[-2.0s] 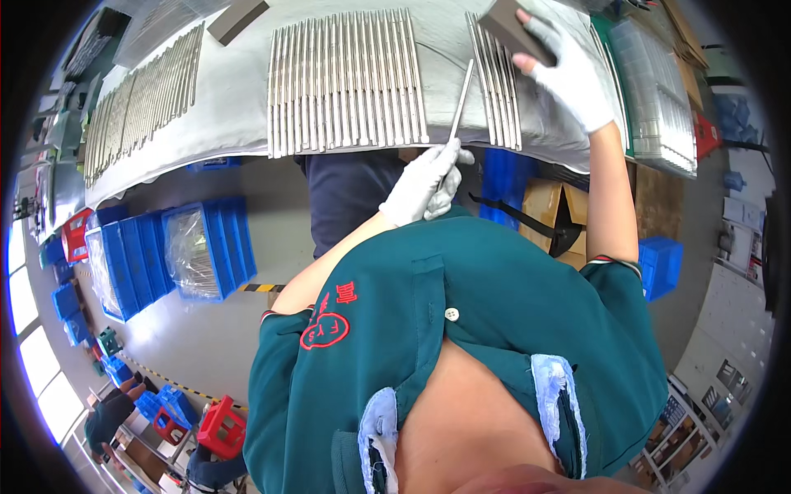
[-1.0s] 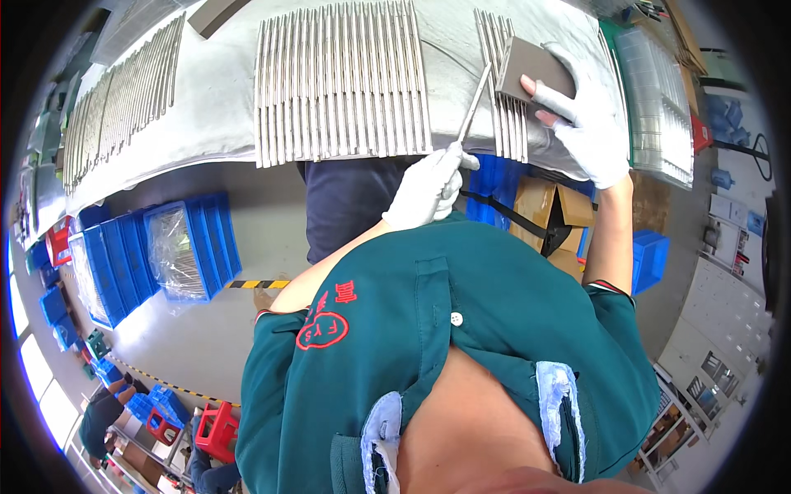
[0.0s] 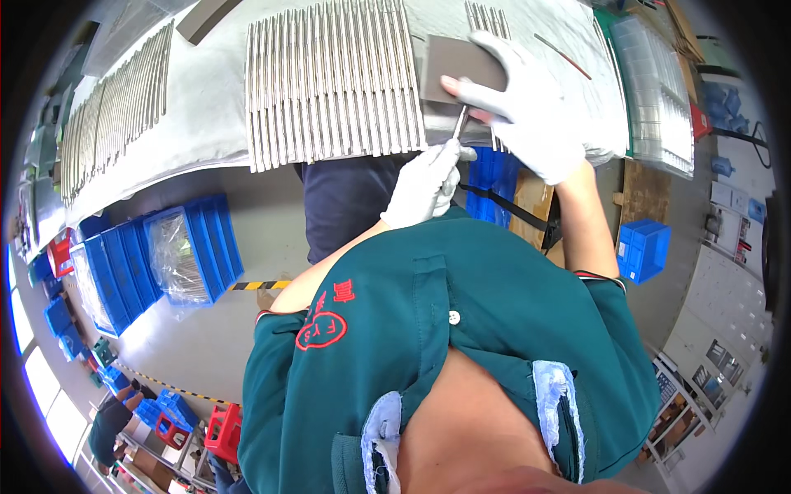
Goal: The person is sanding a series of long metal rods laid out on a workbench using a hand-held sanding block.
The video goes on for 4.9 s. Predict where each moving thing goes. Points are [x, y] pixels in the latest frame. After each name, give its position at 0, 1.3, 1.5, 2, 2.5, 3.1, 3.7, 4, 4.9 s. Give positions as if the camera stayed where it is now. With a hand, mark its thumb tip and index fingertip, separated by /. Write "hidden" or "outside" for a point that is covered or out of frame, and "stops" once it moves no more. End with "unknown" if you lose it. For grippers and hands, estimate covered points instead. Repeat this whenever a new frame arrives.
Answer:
brown sanding block: [462, 72] [490, 73] [482, 61] [530, 86] [474, 67] [552, 88] [581, 50] [589, 48] [446, 35]
long metal rod: [461, 121] [463, 121] [468, 115] [473, 111] [472, 121] [474, 114] [464, 72] [452, 82] [460, 84]
left hand: [454, 144]/[471, 159] [453, 140]/[468, 166] [456, 140]/[473, 168] [458, 139]/[473, 170] [464, 141]/[477, 167] [459, 138]/[479, 162] [464, 35]/[469, 34] [458, 46]/[466, 30] [404, 152]/[400, 175]
right hand: [497, 109]/[461, 83] [511, 106]/[477, 72] [511, 105]/[482, 66] [543, 123]/[523, 90] [512, 109]/[488, 75] [559, 126]/[550, 79] [596, 74]/[581, 47] [600, 76]/[581, 50] [497, 45]/[434, 34]

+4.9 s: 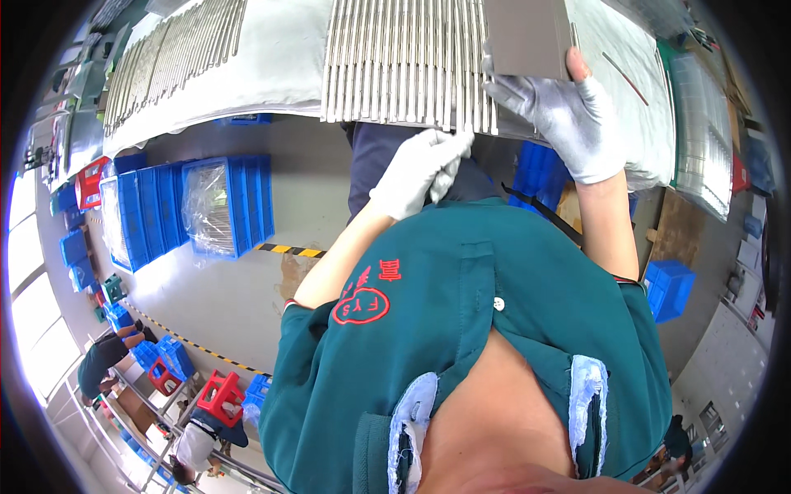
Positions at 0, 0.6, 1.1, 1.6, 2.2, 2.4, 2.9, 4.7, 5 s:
brown sanding block: [528, 35] [655, 19] [493, 4] [640, 36] [580, 71] [575, 73] [566, 71] [539, 76] [518, 61]
long metal rod: [460, 68] [512, 23] [437, 72] [484, 107] [493, 105] [495, 106] [498, 106] [498, 121] [498, 121]
left hand: [472, 134]/[462, 155] [488, 29]/[482, 17] [428, 116]/[446, 155] [470, 127]/[483, 166] [478, 131]/[491, 161] [483, 130]/[493, 158] [482, 129]/[497, 157] [495, 139]/[504, 155] [496, 136]/[499, 146]

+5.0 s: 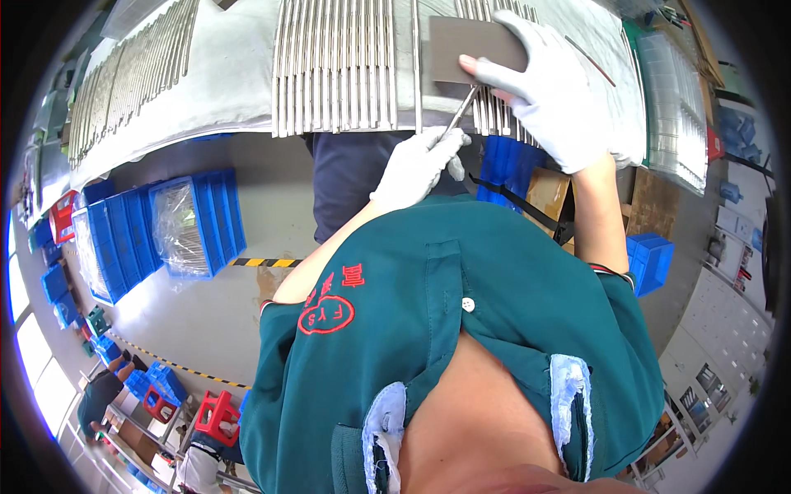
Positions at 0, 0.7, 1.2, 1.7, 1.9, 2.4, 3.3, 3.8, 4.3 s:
brown sanding block: [476, 52] [545, 82] [629, 55] [610, 47] [597, 41] [556, 61] [568, 64] [557, 66] [521, 64]
long metal rod: [459, 115] [464, 103] outside [449, 67] [452, 61] [452, 61] hidden hidden hidden
long metal rod: [417, 62] [417, 62] [417, 62] [417, 62] [417, 62] [417, 62] [360, 56] [432, 103] [436, 108]
left hand: [457, 131]/[462, 141] [449, 138]/[458, 138] [406, 1]/outside [452, 38]/[462, 29] [497, 136]/[475, 138] [486, 125]/[481, 135] [377, 115]/[384, 123] [408, 128]/[430, 165] [417, 132]/[438, 159]
right hand: [528, 96]/[491, 65] [562, 118]/[545, 76] [635, 84]/[627, 53] [630, 82]/[602, 45] [622, 73]/[589, 35] [525, 90]/[527, 36] [433, 88]/[411, 18] [555, 93]/[578, 49] [534, 101]/[530, 52]

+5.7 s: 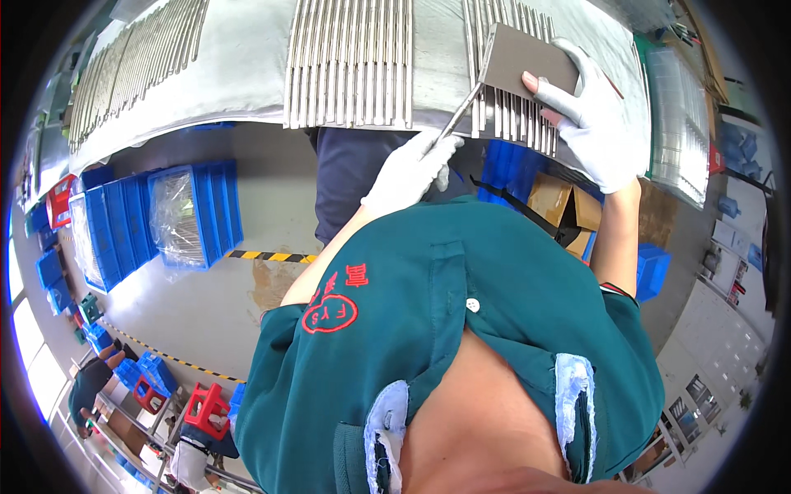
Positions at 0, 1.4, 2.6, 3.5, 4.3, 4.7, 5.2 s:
brown sanding block: [529, 67] [559, 93] [649, 71] [615, 59] [537, 47] stops
long metal rod: [459, 114] [472, 106] outside hidden hidden hidden hidden
long metal rod: hidden hidden hidden [408, 57] [413, 60] [397, 60] [486, 98]
left hand: [448, 142]/[453, 151] [443, 147]/[444, 137] [398, 8]/[405, 15] outside [401, 119]/[399, 130] [403, 123]/[409, 139] [419, 140]/[397, 98]
right hand: [535, 100]/[503, 63] [565, 135]/[547, 101] [655, 104]/[638, 64] [628, 96]/[604, 61] [427, 97]/[400, 56] [434, 103]/[394, 69] [556, 58]/[524, 35]

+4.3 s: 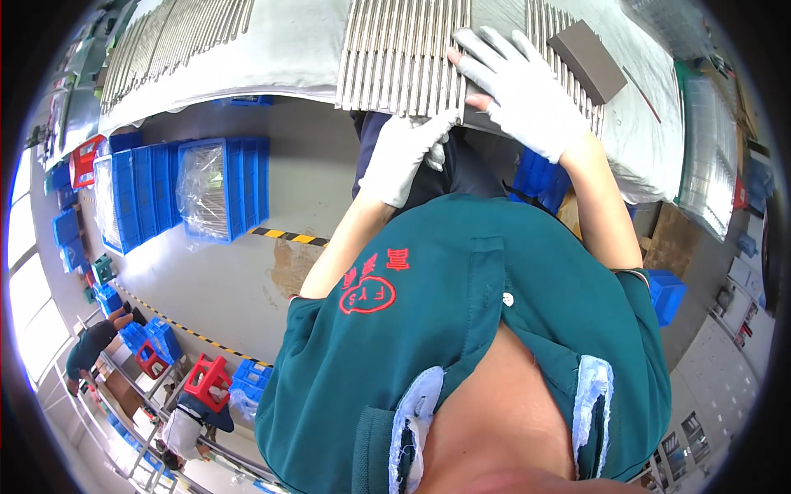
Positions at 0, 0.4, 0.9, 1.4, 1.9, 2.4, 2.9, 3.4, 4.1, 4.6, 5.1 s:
brown sanding block: [587, 62] [587, 62] [587, 62] [582, 58] [568, 64] [535, 43] [530, 51] [497, 24] [531, 43] [520, 49] [522, 39]
long metal rod: [465, 59] [449, 56] [536, 105] [471, 95] [473, 95] [478, 97] [478, 102] [478, 98] [483, 103] stops
left hand: [450, 114]/[446, 126] [452, 118]/[456, 136] [470, 136]/[452, 93] [451, 123]/[466, 158] [452, 126]/[476, 151] [457, 129]/[479, 143] [458, 130]/[474, 143] [459, 129]/[479, 141] [466, 138]/[478, 137] stops
right hand: [476, 97]/[454, 53] [484, 103]/[449, 65] [610, 77]/[581, 51] [587, 87]/[597, 40] [569, 100]/[567, 56] [537, 75]/[503, 37] [547, 93]/[521, 57] [531, 73]/[501, 40] [544, 80]/[510, 48] [544, 93]/[514, 63] [546, 88]/[521, 54]

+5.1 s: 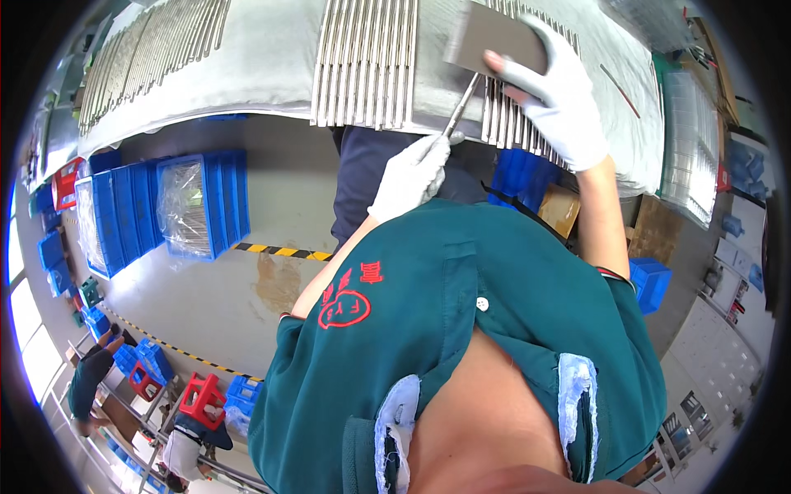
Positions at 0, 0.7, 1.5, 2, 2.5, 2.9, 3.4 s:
brown sanding block: [498, 43] [509, 49] [525, 63] [567, 77] [514, 58] [609, 80] [630, 80]
long metal rod: [461, 106] [465, 107] [463, 116] [472, 102] [471, 116] [473, 113] outside
left hand: [445, 145]/[457, 144] [451, 147]/[465, 147] [459, 149]/[462, 143] [451, 147]/[451, 135] [460, 151]/[461, 132] [456, 152]/[456, 133] [405, 44]/[405, 20]
right hand: [523, 91]/[498, 59] [517, 92]/[487, 55] [522, 99]/[492, 63] [566, 124]/[554, 89] [527, 101]/[499, 64] [597, 115]/[621, 78] [614, 106]/[648, 85]

